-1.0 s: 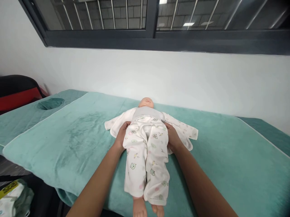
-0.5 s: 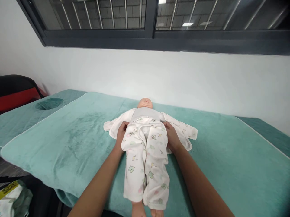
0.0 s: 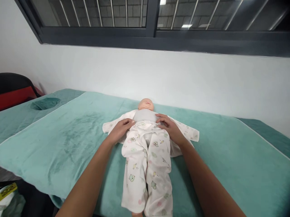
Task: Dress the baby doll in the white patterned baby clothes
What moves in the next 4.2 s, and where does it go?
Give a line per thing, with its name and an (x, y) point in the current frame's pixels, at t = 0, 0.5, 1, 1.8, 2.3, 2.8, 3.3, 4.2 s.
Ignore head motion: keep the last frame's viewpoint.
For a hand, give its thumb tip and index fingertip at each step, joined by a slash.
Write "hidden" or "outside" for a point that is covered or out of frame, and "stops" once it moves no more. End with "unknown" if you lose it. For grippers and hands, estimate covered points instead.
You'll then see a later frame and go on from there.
white patterned baby pants: (147, 161) (147, 154) (147, 154) (148, 156) (148, 158) (147, 152) (148, 152) (152, 152)
left hand: (135, 122)/(134, 127) (136, 114)/(132, 117) (133, 116)/(134, 117) (133, 135)/(139, 131) (135, 136)/(138, 133) (136, 136)/(137, 132) (139, 133)/(139, 129) (139, 134)/(139, 129)
right hand: (158, 125)/(158, 124) (154, 115)/(157, 118) (154, 114)/(154, 113) (161, 132)/(157, 132) (164, 139)/(161, 140) unknown

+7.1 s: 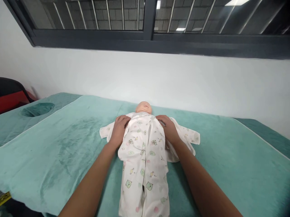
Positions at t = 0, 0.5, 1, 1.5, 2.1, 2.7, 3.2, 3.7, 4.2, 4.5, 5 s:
baby doll: (143, 137) (143, 138) (142, 138) (141, 137) (141, 140) (142, 144) stops
white patterned baby pants: (144, 160) (143, 159) (142, 160) (142, 159) (140, 163) (141, 164) (139, 172) (140, 174) (141, 176) (142, 170) (144, 174)
left hand: (129, 123)/(132, 121) (131, 120)/(129, 123) (131, 120)/(132, 117) (132, 117)/(130, 121) (119, 134)/(122, 129) outside/(116, 212) outside outside outside outside outside
right hand: (158, 122)/(155, 121) (155, 119)/(156, 122) (150, 115)/(150, 117) (143, 114)/(145, 115) (145, 165)/(142, 164) (129, 216)/outside outside outside outside outside/(159, 215) outside

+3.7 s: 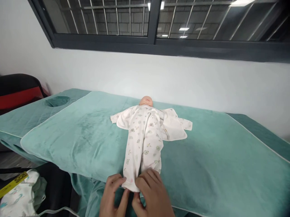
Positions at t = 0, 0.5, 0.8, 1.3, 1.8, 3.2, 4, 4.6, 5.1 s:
white patterned baby pants: (144, 145) (144, 146) (144, 143) (145, 144) (144, 147) (150, 150) (151, 152) (150, 155) (150, 155)
left hand: (125, 188)/(126, 182) (131, 193)/(130, 186) (148, 182)/(153, 171) (153, 183)/(152, 176) (146, 192)/(151, 192) (139, 134)/(141, 129) (134, 141)/(136, 141) (123, 128)/(123, 127) (123, 125)/(121, 125)
right hand: (141, 191)/(138, 193) (163, 184)/(160, 174) (159, 173)/(157, 167) (163, 183)/(159, 185) (163, 200)/(158, 203) (156, 132)/(154, 136) unknown

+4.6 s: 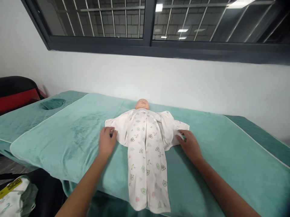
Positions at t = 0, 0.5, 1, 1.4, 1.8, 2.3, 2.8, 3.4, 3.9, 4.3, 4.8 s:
white patterned baby shirt: (166, 127) (162, 123) (143, 123) (144, 123) (143, 127) (145, 121) (143, 123) stops
left hand: (116, 132)/(117, 131) (117, 129)/(115, 128) (121, 126)/(122, 123) (143, 140)/(152, 138) (131, 114)/(131, 113) (143, 104)/(142, 107) (144, 107)/(144, 109) (145, 104)/(145, 106) (145, 104)/(144, 106) (144, 103)/(142, 106) (144, 106)/(143, 105)
right hand: (177, 136)/(176, 134) (171, 115)/(168, 119) (151, 138)/(149, 133) (153, 144)/(151, 147) (145, 110)/(148, 113) (148, 107)/(150, 111) (146, 105)/(145, 108) (148, 104)/(146, 105) (147, 104)/(145, 105) (144, 106)/(141, 109) (145, 107)/(145, 105)

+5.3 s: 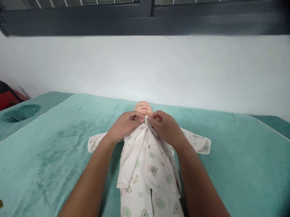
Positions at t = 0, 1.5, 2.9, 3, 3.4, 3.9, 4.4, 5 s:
right hand: (150, 119)/(150, 122) (150, 118)/(147, 119) (151, 117)/(149, 116) (152, 117)/(150, 116) (151, 117)/(149, 117) (150, 119)/(147, 117) (149, 119)/(147, 117) (150, 117)/(150, 116)

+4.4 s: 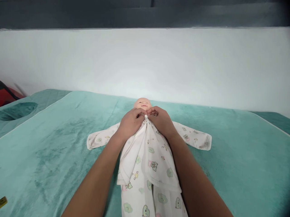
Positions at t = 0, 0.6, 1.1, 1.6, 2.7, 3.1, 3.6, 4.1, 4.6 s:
left hand: (143, 115)/(148, 116) (144, 115)/(149, 114) (142, 116)/(148, 117) (143, 114)/(150, 114) (148, 122)/(147, 125) (148, 121)/(148, 124) (147, 120)/(147, 123) (149, 121)/(146, 124) (149, 122)/(145, 121)
right hand: (149, 115)/(148, 114) (150, 113)/(151, 112) (151, 113)/(152, 113) (150, 113)/(151, 113) (150, 128)/(157, 133) (154, 125)/(158, 131) (150, 120)/(153, 128) (150, 125)/(149, 124) (147, 127)/(149, 123)

